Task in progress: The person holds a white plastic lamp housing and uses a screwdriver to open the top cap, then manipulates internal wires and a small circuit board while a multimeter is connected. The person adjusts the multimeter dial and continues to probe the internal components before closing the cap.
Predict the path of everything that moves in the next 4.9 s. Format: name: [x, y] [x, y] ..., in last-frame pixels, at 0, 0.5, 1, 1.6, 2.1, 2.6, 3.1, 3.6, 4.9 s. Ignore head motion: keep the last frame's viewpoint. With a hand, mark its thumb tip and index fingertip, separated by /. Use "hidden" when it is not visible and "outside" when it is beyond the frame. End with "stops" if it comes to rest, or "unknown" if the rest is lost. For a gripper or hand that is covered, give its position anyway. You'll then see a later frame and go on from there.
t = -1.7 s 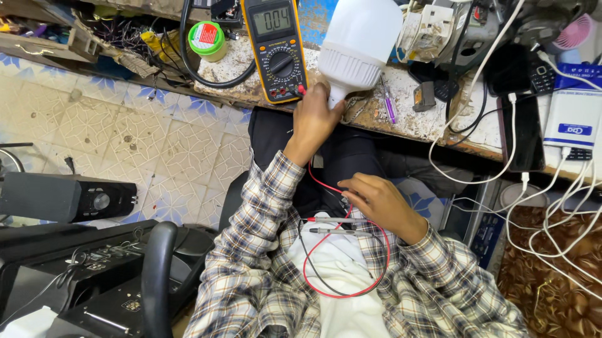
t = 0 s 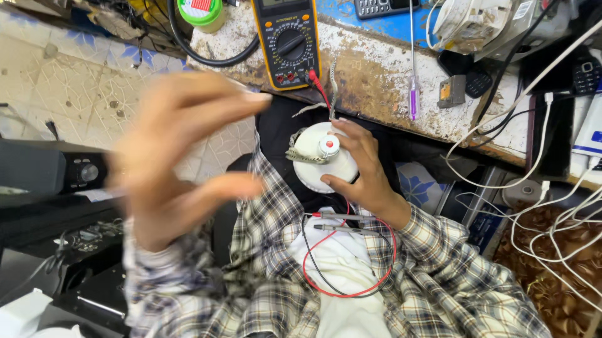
left hand: [267, 198]/[252, 108] [233, 231]/[215, 151] [232, 133]/[225, 91] [227, 143]/[222, 102] [232, 143]/[228, 101] [233, 147]/[231, 106] [225, 143]/[223, 101] [230, 145]/[229, 104] [237, 138]/[239, 96]
right hand: [322, 184]/[333, 144] [321, 195]/[331, 148] [326, 196]/[336, 150] stops

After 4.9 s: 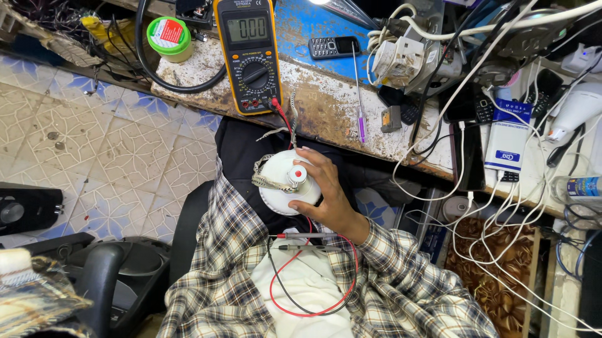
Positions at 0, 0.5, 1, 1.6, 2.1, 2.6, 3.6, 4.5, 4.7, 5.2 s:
white LED bulb with braided cord: [289, 182] [289, 182] [289, 182] [289, 183] [289, 183] [289, 182] [288, 181] [278, 188] [277, 192] [291, 190]
left hand: [202, 161]/[204, 122] [199, 157]/[202, 119] [197, 154]/[201, 116] [197, 152]/[201, 113] [197, 150]/[202, 112] [197, 156]/[205, 120] [206, 152]/[214, 117] [178, 193]/[177, 137] [296, 214]/[274, 171] [279, 162]/[281, 160]
right hand: [289, 211]/[294, 169] [290, 212]/[295, 168] [290, 211]/[295, 169] [289, 211]/[296, 169] [289, 211]/[296, 169] [289, 212]/[295, 168] [289, 211]/[296, 167] [287, 211]/[291, 169] [287, 203]/[293, 167] [334, 161]/[348, 130]

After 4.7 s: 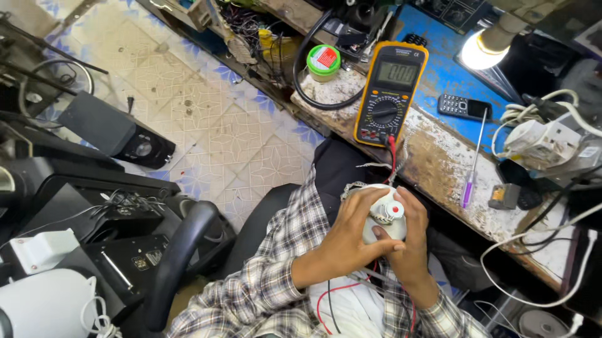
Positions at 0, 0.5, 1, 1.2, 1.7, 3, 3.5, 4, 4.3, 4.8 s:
white LED bulb with braided cord: [379, 216] [381, 219] [385, 219] [387, 212] [383, 225] stops
purple-handled screwdriver: [476, 161] [476, 161] [478, 165] [498, 184] [475, 213] [485, 256] [490, 252] [489, 247] [488, 250] [483, 242]
left hand: [399, 243]/[388, 197] [380, 190]/[381, 188] [393, 210]/[390, 193] [384, 202]/[396, 193] [396, 213]/[396, 198] [392, 199]/[406, 197] [402, 204]/[402, 200] [401, 207]/[404, 201] [399, 205]/[403, 200] [396, 202]/[401, 196]
right hand: [379, 229]/[398, 200] [438, 209]/[466, 186] [476, 201]/[490, 179] [505, 223]/[510, 211] [517, 249]/[509, 244] [555, 285]/[545, 286] [545, 269]/[530, 269] [541, 272]/[528, 258] [525, 278]/[522, 264] [520, 274]/[519, 260]

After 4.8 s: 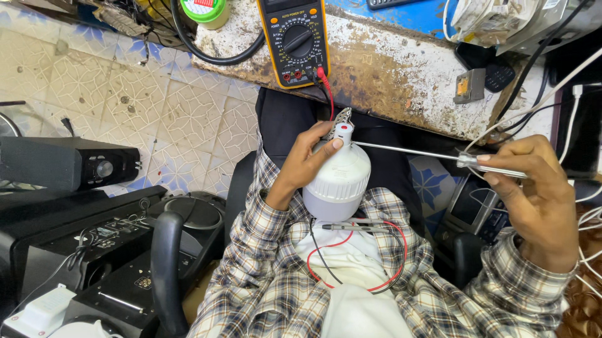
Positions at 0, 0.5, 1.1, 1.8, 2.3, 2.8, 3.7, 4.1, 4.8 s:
purple-handled screwdriver: [444, 157] [444, 160] [444, 156] [441, 163] [443, 159] [446, 157] [451, 154] [451, 153] [484, 140]
right hand: [488, 179]/[485, 164] [483, 183]/[491, 170] [495, 173]/[490, 153] [494, 178]/[479, 165] [488, 179]/[485, 174] [487, 175]/[488, 166] [508, 170]/[505, 159] [503, 166]/[508, 159] [543, 162]/[554, 150]

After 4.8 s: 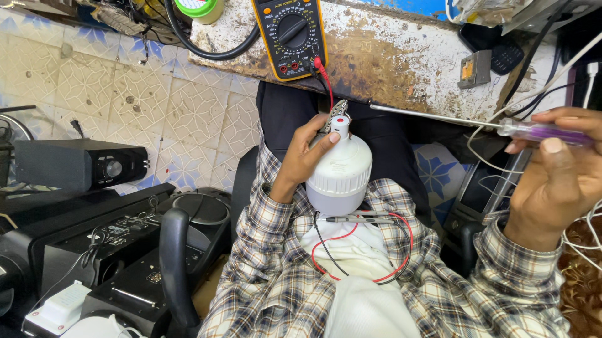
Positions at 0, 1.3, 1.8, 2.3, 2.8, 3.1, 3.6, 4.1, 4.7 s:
purple-handled screwdriver: [485, 124] [430, 87] [426, 80] [425, 79] [420, 81] [420, 84] [430, 89] [430, 117] [464, 167]
left hand: [338, 139]/[345, 131] [341, 140]/[349, 124] [340, 139]/[349, 125] [340, 141]/[348, 126] [339, 141]/[348, 126] [337, 142]/[346, 127] [323, 136]/[330, 122] [341, 134]/[324, 127] [344, 148]/[345, 136]
right hand: [549, 144]/[561, 131] [442, 121]/[455, 99] [440, 122]/[441, 96] [432, 123]/[430, 95] [425, 124]/[424, 99] [424, 125]/[434, 101] [432, 128]/[448, 107] [463, 147]/[480, 143] [527, 178]/[542, 181]

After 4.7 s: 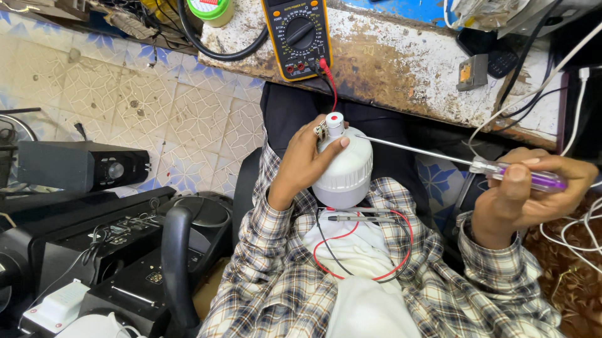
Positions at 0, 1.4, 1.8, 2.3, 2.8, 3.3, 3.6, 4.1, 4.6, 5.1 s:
purple-handled screwdriver: [463, 161] [442, 160] [440, 159] [436, 154] [443, 149] [439, 153] [437, 151] [434, 153] [438, 158] [441, 155]
right hand: [522, 169]/[537, 174] [503, 181]/[487, 168] [488, 186]/[476, 168] [477, 183]/[475, 164] [474, 179]/[492, 150] [488, 177]/[485, 157] [477, 186]/[487, 159] [475, 179]/[483, 160] [488, 177]/[482, 160] [478, 182]/[483, 164]

